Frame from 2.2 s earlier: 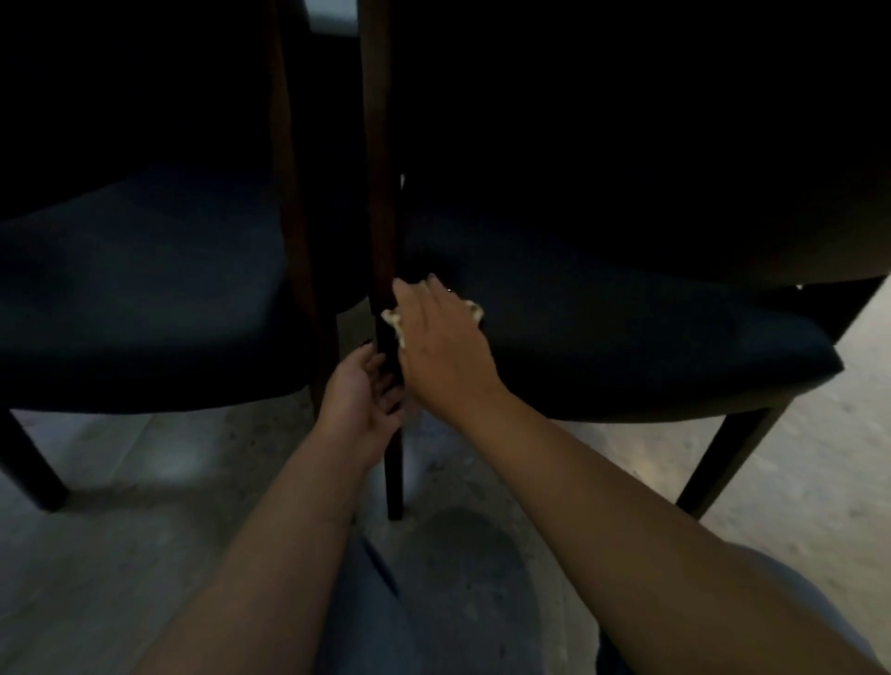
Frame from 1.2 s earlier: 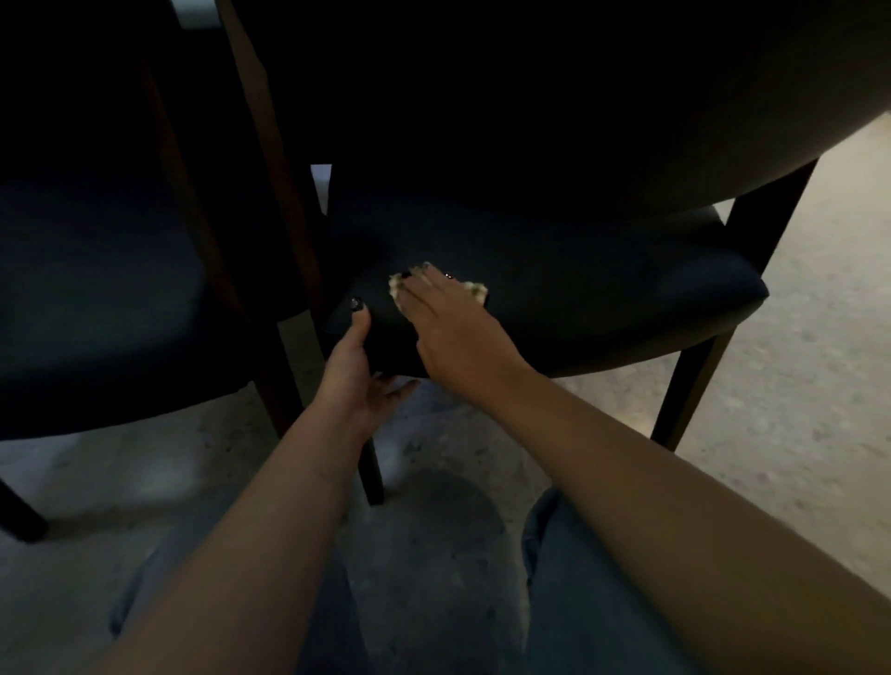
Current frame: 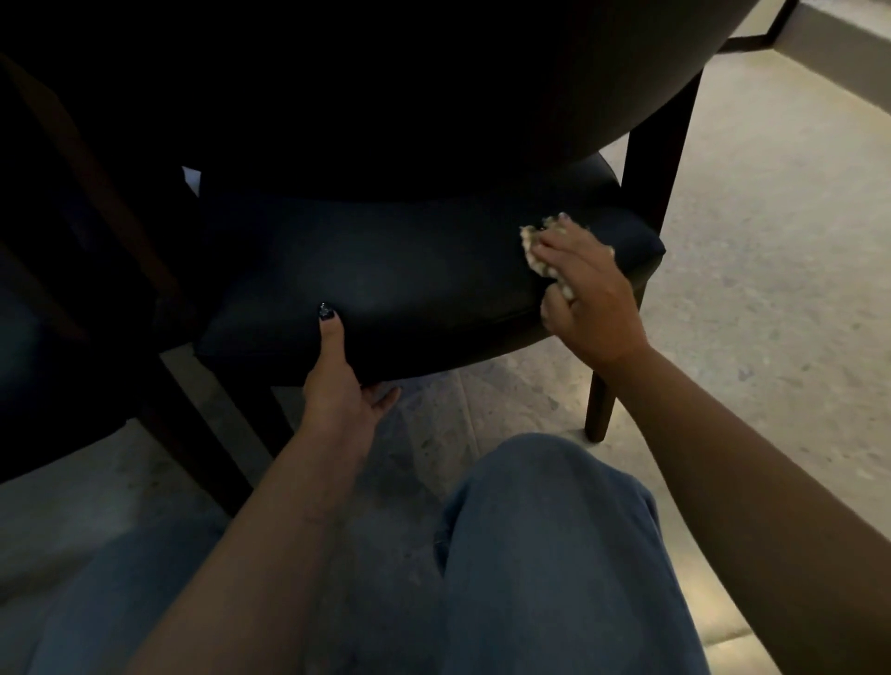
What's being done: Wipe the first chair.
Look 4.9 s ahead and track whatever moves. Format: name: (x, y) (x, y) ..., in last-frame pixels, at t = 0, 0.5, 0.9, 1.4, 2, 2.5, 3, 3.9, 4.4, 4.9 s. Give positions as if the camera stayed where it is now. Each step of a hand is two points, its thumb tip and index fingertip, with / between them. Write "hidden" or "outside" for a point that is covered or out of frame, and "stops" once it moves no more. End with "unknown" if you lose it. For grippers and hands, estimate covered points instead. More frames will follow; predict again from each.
checkered cleaning cloth: (550, 255) (637, 267) (571, 312) (299, 437) (181, 341) (327, 344) (446, 347) (411, 265) (179, 297) (95, 181)
left hand: (333, 310)/(360, 329) (333, 311)/(362, 340) (325, 339)/(358, 359) (191, 386)/(275, 379) (195, 385)/(261, 375) (211, 380)/(265, 356) (261, 349)/(304, 348) (269, 363)/(304, 358) (162, 389)/(230, 387) (136, 390)/(223, 376)
right hand: (554, 284)/(541, 244) (654, 256)/(645, 247) (598, 307)/(597, 304) (312, 406)/(282, 411) (220, 372)/(198, 348) (244, 387)/(220, 369) (478, 368)/(439, 376) (417, 266)/(412, 242) (170, 237)/(162, 243) (79, 108)/(75, 126)

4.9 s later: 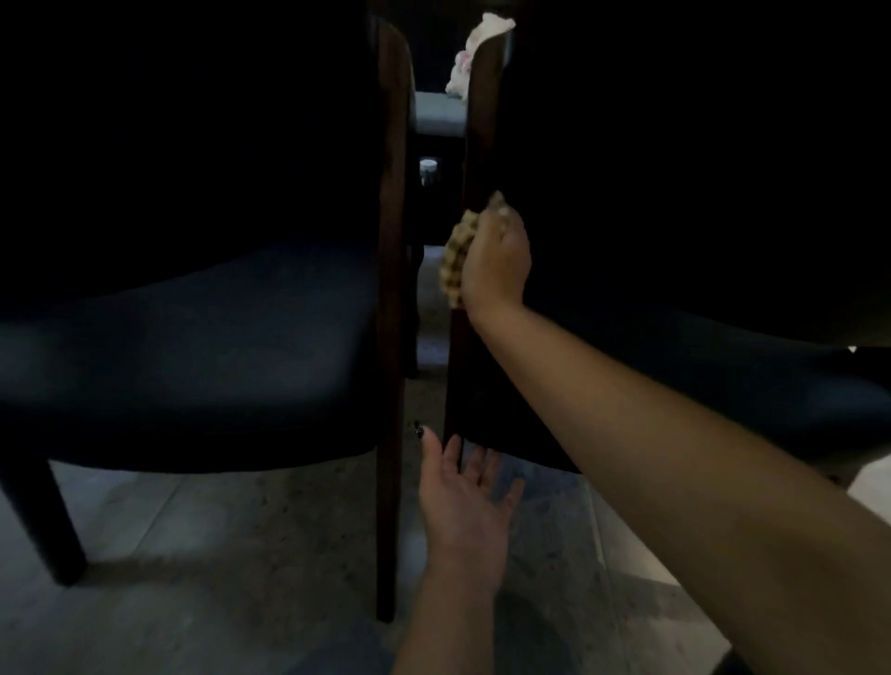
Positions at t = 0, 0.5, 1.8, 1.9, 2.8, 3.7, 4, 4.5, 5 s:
checkered cleaning cloth: (459, 257) (470, 293) (591, 374) (644, 385) outside outside outside outside outside
left hand: (430, 423)/(459, 429) (414, 429)/(467, 421) (569, 396)/(517, 343) (641, 403)/(591, 342) (867, 450)/(881, 404) (863, 451)/(875, 408) (860, 446)/(867, 407) (878, 445)/outside outside
right hand: (485, 211)/(464, 220) (445, 363)/(444, 344) (606, 393)/(569, 345) (666, 410)/(624, 357) outside outside outside outside outside

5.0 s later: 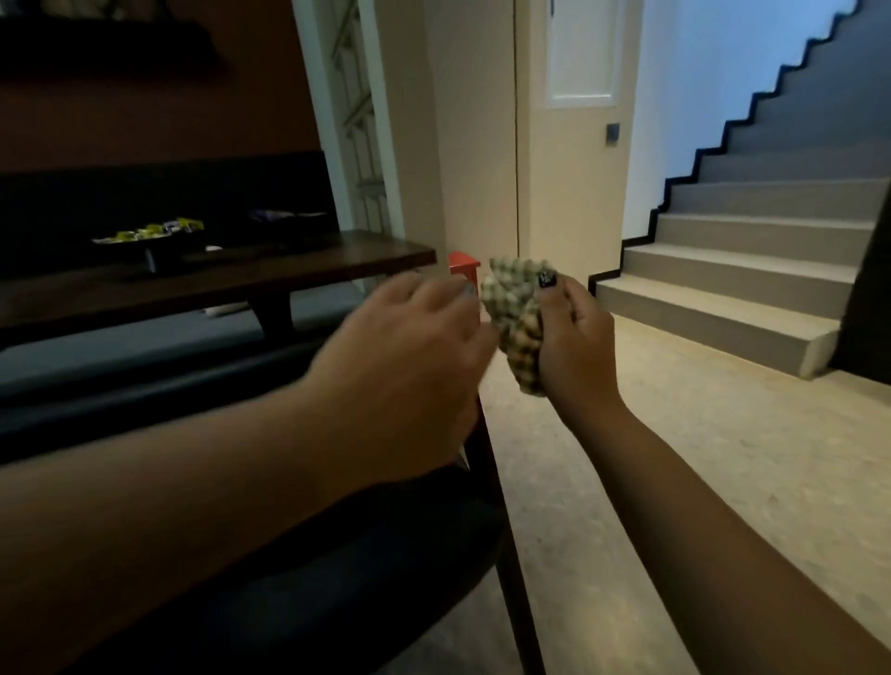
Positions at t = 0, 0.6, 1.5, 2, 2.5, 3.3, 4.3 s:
checkered cleaning cloth: (517, 317) (436, 297) (456, 258) (395, 301) (376, 306) (472, 331) (555, 351)
black padded chair with wooden arms: (278, 543) (278, 543) (278, 543) (278, 543) (278, 543) (295, 535) (336, 609)
left hand: (492, 385)/(498, 326) (389, 376)/(400, 331) (388, 310)/(364, 292) (363, 340)/(351, 334) (316, 378)/(285, 381) (425, 337)/(433, 393) (501, 380)/(523, 456)
right hand: (548, 281)/(522, 280) (432, 271)/(425, 286) (460, 269)/(449, 252) (405, 296)/(390, 304) (385, 300)/(374, 293) (409, 312)/(419, 348) (481, 330)/(486, 369)

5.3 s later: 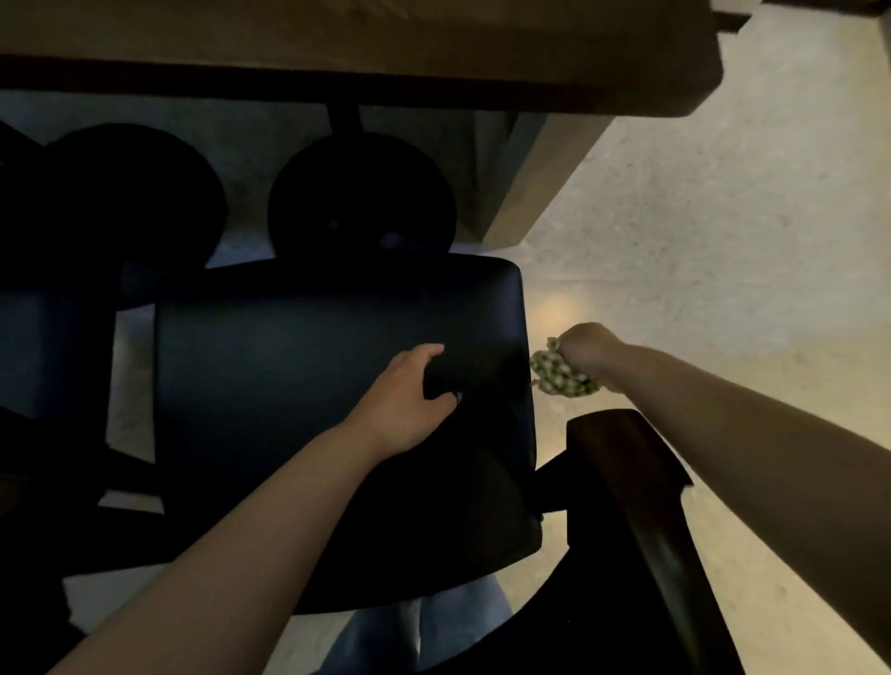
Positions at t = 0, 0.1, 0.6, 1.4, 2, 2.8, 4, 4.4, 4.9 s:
checkered cleaning cloth: (560, 372) (555, 387) (531, 405) (475, 260) (324, 264) (149, 328) (167, 303) (331, 261) (231, 276)
left hand: (458, 392)/(444, 340) (460, 402)/(445, 342) (449, 405)/(427, 317) (436, 387)/(395, 305) (324, 406)/(250, 338) (314, 447)/(188, 421) (267, 413)/(169, 364) (250, 395)/(183, 324) (228, 394)/(196, 302)
right hand: (552, 339)/(556, 360) (557, 360)/(550, 379) (533, 383)/(520, 382) (463, 239)/(465, 242) (289, 245)/(304, 257) (150, 328)/(146, 313) (201, 327)/(158, 297) (337, 296)/(323, 254) (239, 311)/(222, 271)

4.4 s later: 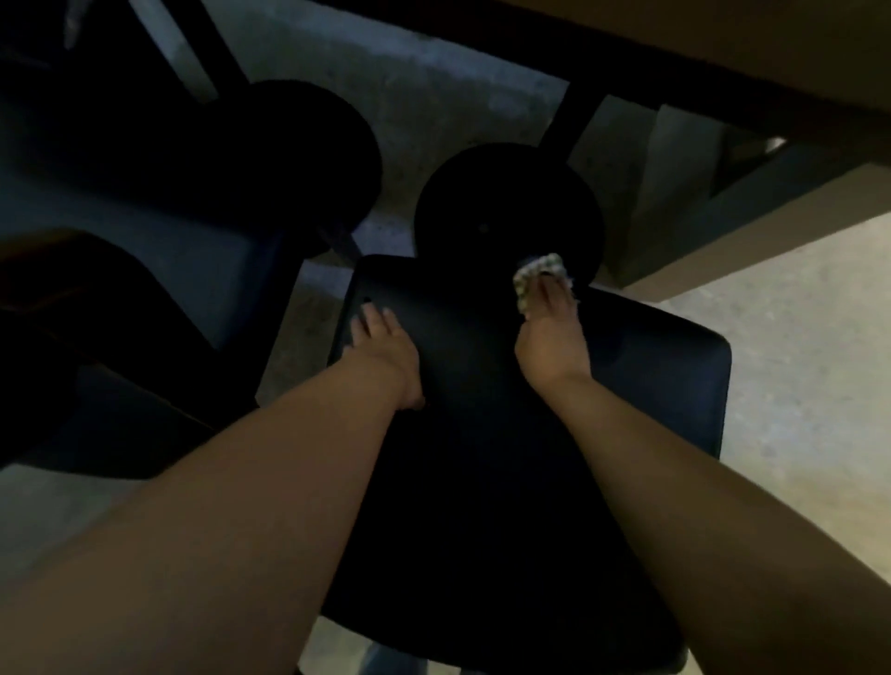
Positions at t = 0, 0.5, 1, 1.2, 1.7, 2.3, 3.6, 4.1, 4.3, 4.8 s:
checkered cleaning cloth: (542, 283) (438, 269) (644, 322) (676, 328) (517, 278) (675, 337) (509, 294) (470, 352) (593, 345) (674, 395)
left hand: (425, 401)/(378, 305) (398, 391)/(394, 285) (402, 400)/(393, 284) (405, 397)/(395, 283) (401, 393)/(393, 281) (404, 396)/(394, 282) (334, 351)/(370, 269) (362, 345)/(414, 262) (401, 360)/(457, 278) (469, 401)/(533, 324)
right hand: (535, 321)/(533, 272) (434, 308)/(430, 262) (632, 367)/(638, 319) (649, 353)/(675, 327) (509, 325)/(510, 277) (639, 357)/(674, 332) (495, 337)/(510, 288) (481, 399)/(465, 360) (569, 385)/(595, 344) (649, 434)/(670, 395)

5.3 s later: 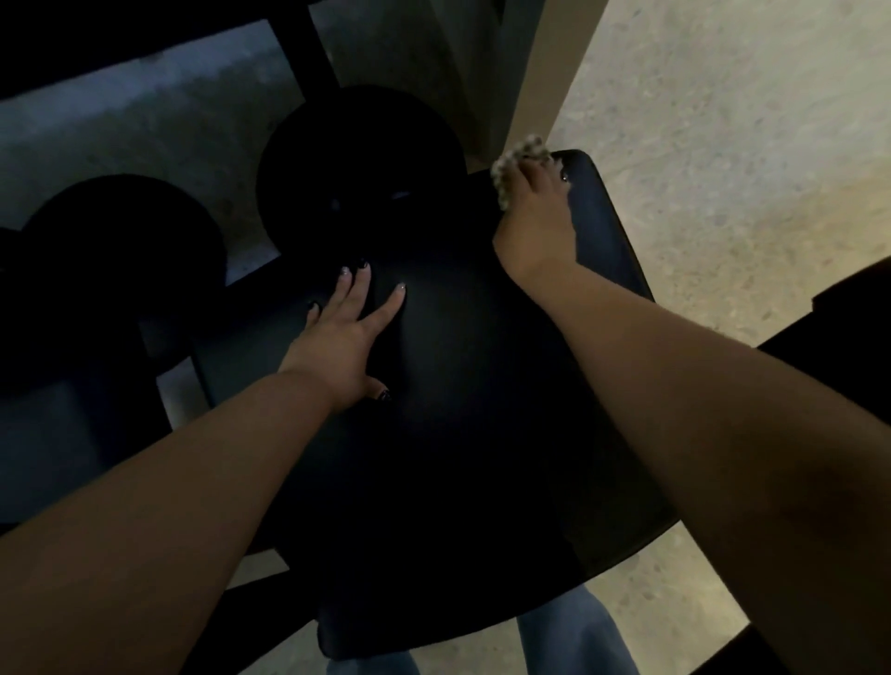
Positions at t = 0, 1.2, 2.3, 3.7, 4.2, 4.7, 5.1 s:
checkered cleaning cloth: (523, 167) (488, 304) (353, 426) (482, 409) (673, 508) (546, 515) (627, 390)
left hand: (381, 393)/(396, 281) (340, 465)/(399, 353) (269, 480)/(313, 368) (341, 473)/(406, 367) (361, 468)/(441, 395) (300, 457)/(346, 345) (294, 465)/(350, 343)
right hand: (515, 210)/(517, 162) (460, 348)/(493, 296) (362, 486)/(342, 434) (501, 459)/(478, 412) (626, 484)/(681, 498) (523, 492)/(563, 487) (589, 427)/(633, 376)

